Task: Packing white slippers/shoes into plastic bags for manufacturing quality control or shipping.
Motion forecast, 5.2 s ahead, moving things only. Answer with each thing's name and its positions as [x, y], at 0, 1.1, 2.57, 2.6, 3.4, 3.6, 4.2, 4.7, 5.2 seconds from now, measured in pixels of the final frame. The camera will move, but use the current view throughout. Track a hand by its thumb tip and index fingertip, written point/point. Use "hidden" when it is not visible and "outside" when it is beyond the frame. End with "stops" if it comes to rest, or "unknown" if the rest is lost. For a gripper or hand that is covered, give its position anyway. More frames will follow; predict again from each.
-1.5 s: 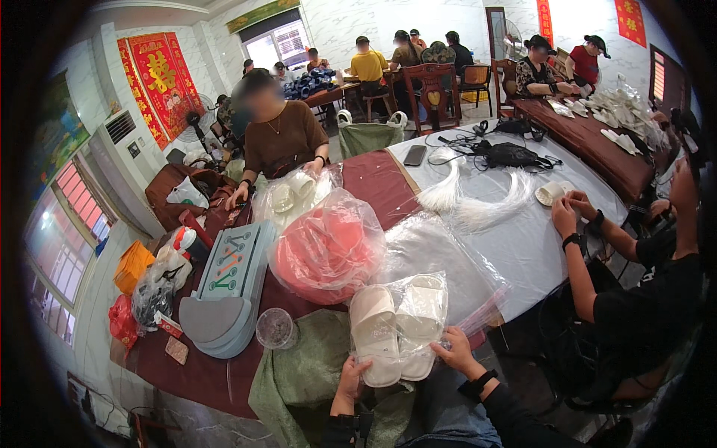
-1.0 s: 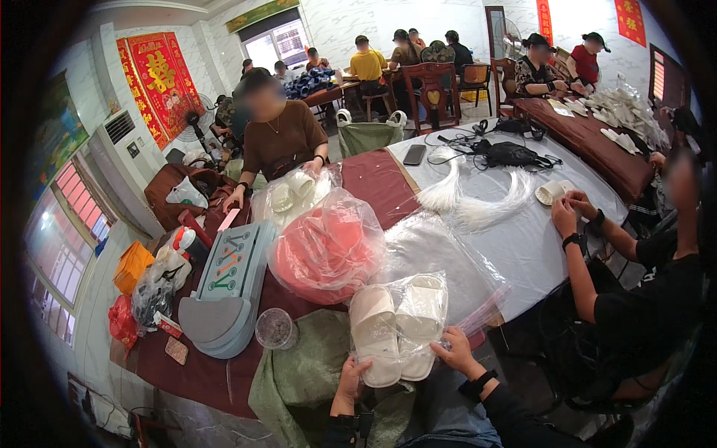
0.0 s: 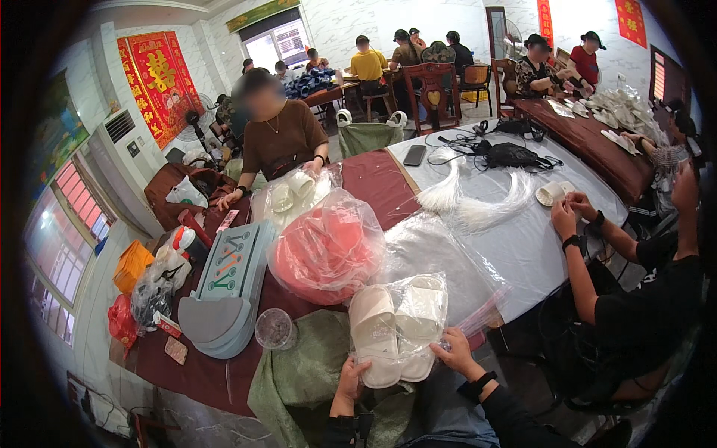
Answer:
white slippers in clear plastic bag: [398, 329] [397, 329] [396, 329] [396, 329] [409, 320] [414, 301] [401, 295] [410, 315] [356, 358]
green woven sack: [313, 377] [313, 377] [313, 377] [313, 377] [313, 377] [313, 377] [313, 377] [313, 377] [318, 416]
left hand: [369, 363]/[367, 351] [369, 363]/[367, 351] [369, 363]/[366, 351] [368, 363]/[366, 351] [388, 353]/[378, 337] [408, 349]/[392, 331] [405, 348]/[380, 331] [399, 408]/[382, 384] [379, 430]/[365, 419]

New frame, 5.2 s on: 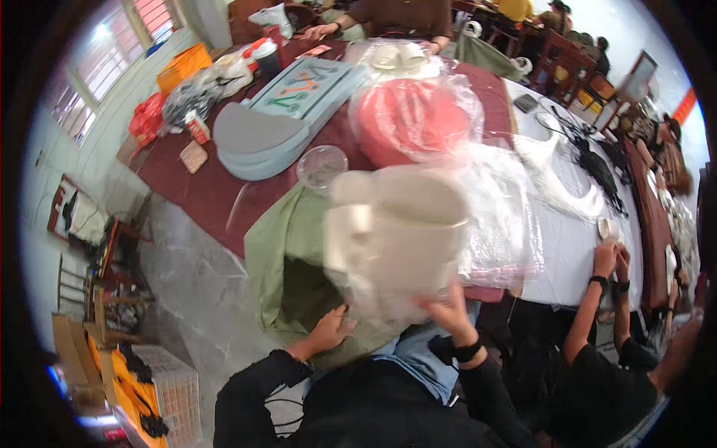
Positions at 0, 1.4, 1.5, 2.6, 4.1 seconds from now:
green woven sack: [305, 280] [349, 242] [350, 242] [346, 237] [346, 237]
left hand: [354, 326]/[345, 307] [361, 291]/[354, 261] [359, 291]/[350, 261] [443, 276]/[457, 254] [447, 272]/[453, 252]
right hand: [419, 298]/[425, 272] [340, 309]/[336, 298] [341, 309]/[337, 297] [481, 257]/[493, 241] [468, 268]/[484, 257]

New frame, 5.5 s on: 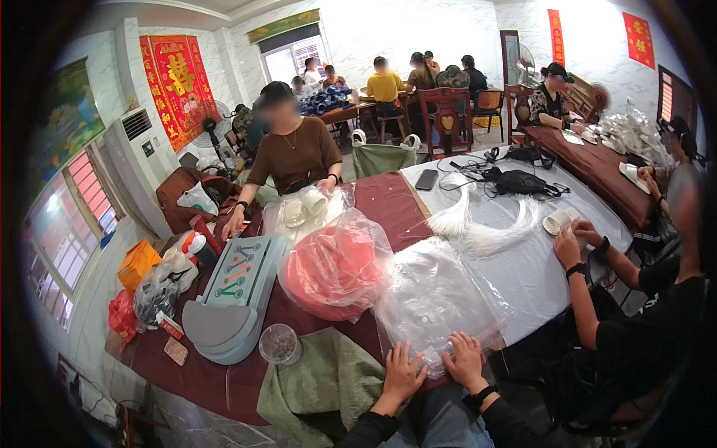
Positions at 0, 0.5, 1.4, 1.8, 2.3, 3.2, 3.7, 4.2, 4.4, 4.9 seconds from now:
right hand: [444, 354]/[451, 340] [444, 355]/[451, 340] [446, 354]/[453, 339] [446, 354]/[452, 339] [446, 353]/[451, 341] [446, 353]/[452, 340] [446, 353]/[451, 341] [443, 354]/[448, 341] [430, 349]/[435, 334] [432, 350]/[439, 335]

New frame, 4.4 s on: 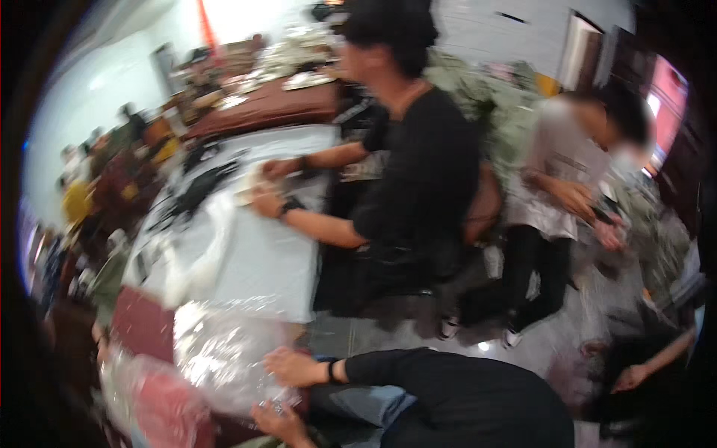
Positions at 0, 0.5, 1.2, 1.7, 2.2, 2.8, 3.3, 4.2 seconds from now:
left hand: [284, 403]/[267, 403] [287, 399]/[264, 400] [299, 396]/[278, 393] [293, 398]/[276, 391] [327, 426]/[300, 430] outside [326, 404]/[319, 399] [345, 435]/[338, 434]
right hand: [280, 380]/[268, 368] [282, 379]/[271, 365] [281, 362]/[269, 351] [280, 371]/[276, 360] [279, 375]/[266, 365] outside outside [300, 429]/[280, 433]

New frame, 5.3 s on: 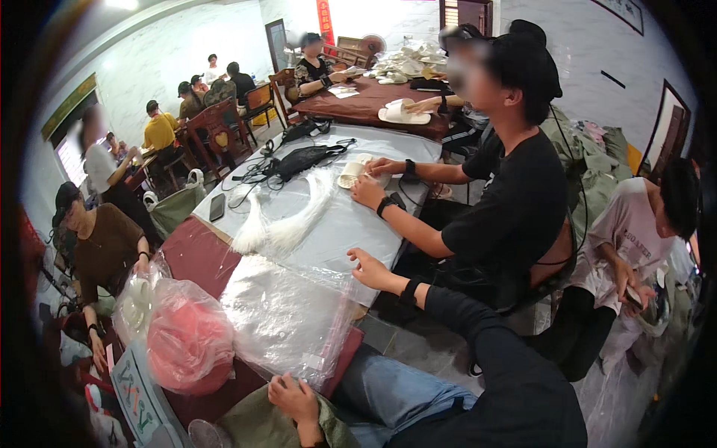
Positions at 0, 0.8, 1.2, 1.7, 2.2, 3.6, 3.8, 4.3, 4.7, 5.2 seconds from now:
white slipper: [354, 170] [354, 170] [354, 170] [354, 170] [354, 170] [354, 170] [354, 170] [319, 258] [319, 263] [346, 196]
white slipper: hidden hidden hidden hidden [356, 209] [356, 209] [338, 273] [339, 278] [339, 288] [342, 249]
left hand: [301, 383]/[288, 375] [314, 378]/[305, 363] [320, 377]/[304, 365] [319, 377]/[303, 365] [318, 378]/[302, 365] [325, 379]/[309, 370] [325, 380]/[309, 368] [326, 379]/[312, 365] stops
right hand: [354, 271]/[348, 254] [339, 283]/[332, 267] [341, 274]/[336, 258] [351, 256]/[350, 239] [348, 265]/[345, 249] [327, 254]/[335, 234] [322, 260]/[332, 236] [322, 266]/[320, 267] [318, 276]/[320, 278] [350, 225]/[349, 228]

